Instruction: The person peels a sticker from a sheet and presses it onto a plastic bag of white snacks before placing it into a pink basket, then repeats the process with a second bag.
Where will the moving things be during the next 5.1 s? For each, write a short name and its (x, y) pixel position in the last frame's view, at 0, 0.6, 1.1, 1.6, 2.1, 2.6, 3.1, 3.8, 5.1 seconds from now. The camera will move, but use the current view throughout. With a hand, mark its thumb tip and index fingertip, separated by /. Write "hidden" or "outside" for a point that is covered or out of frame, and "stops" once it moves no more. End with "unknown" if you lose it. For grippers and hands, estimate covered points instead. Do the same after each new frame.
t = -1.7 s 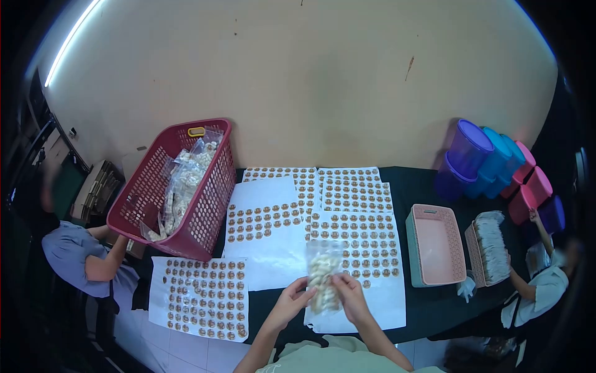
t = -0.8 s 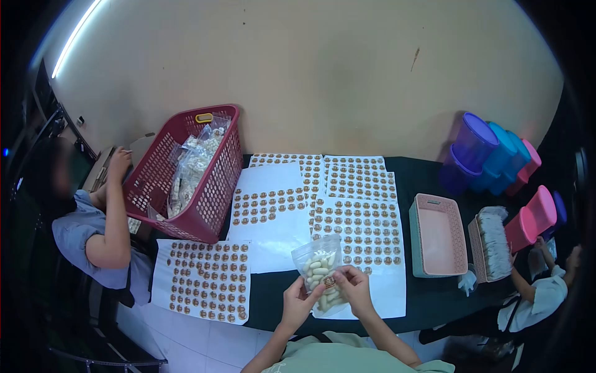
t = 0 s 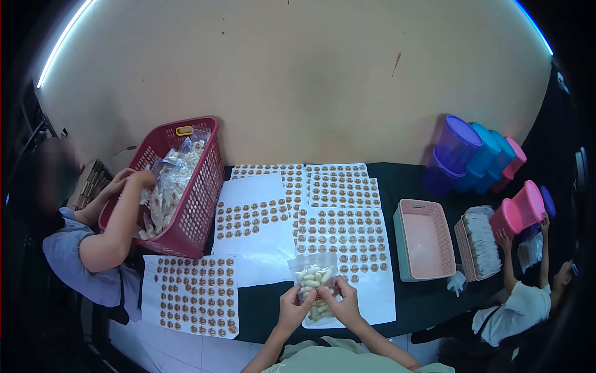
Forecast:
clear plastic bag of white snacks: (315, 285) (306, 271) (306, 276) (298, 284) (274, 300) (247, 289) (290, 273) (277, 300) (268, 272)
round brown sticker: (318, 289) (310, 279) hidden hidden hidden hidden hidden hidden hidden
left hand: (314, 292)/(312, 287) (305, 288)/(302, 274) (295, 289)/(292, 278) (282, 278)/(285, 271) (273, 282)/(273, 283) (231, 270)/(236, 276) (308, 296)/(298, 277) (276, 282)/(277, 282) (255, 250)/(259, 260)
right hand: (321, 291)/(325, 287) (312, 288)/(315, 275) (300, 287)/(302, 275) (299, 295)/(301, 283) (276, 291)/(282, 289) (262, 302)/(268, 298) (304, 284)/(308, 288) (281, 292)/(289, 292) (284, 292)/(287, 290)

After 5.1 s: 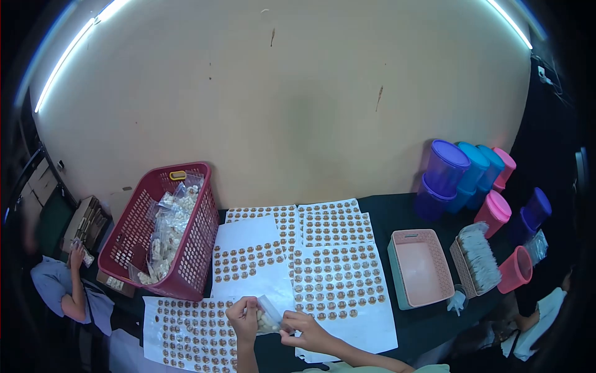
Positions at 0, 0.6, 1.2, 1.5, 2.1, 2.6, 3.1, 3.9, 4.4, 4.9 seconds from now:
clear plastic bag of white snacks: (266, 317) (264, 326) (293, 326) (313, 311) (295, 311) (299, 319) (250, 316) (283, 330) (314, 331) (358, 337)
round brown sticker: hidden hidden hidden hidden (296, 319) (298, 326) (248, 321) (283, 335) (312, 335) (351, 339)
left hand: (253, 297)/(258, 306) (245, 303)/(250, 317) (275, 323)/(269, 306) (294, 334)/(283, 315) (265, 318)/(263, 321) (267, 320)/(266, 325) (224, 318)/(228, 325) (251, 335)/(255, 336) (280, 331)/(290, 335) (361, 353)/(344, 323)
right hand: (283, 334)/(286, 332) (282, 345)/(288, 342) (312, 326)/(309, 325) (345, 312)/(337, 314) (341, 309)/(347, 306) (321, 328)/(322, 328) (267, 321)/(275, 324) (303, 333)/(307, 336) (342, 335)/(342, 344) (371, 342)/(374, 353)

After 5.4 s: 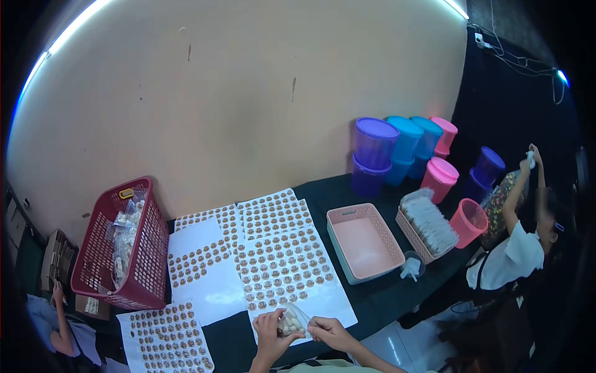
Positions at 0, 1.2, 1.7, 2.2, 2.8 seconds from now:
clear plastic bag of white snacks: (292, 321) (294, 324) (299, 317) (268, 294) (271, 291)
round brown sticker: hidden (295, 331) (303, 318) (266, 296) (268, 298)
left hand: (305, 338)/(283, 311) (269, 334)/(273, 333) (276, 330)/(279, 334) (244, 316)/(253, 321) (257, 317)/(262, 314)
right hand: (309, 330)/(312, 336) (320, 313)/(309, 309) (329, 299)/(319, 299) (280, 301)/(275, 312) (272, 304)/(272, 315)

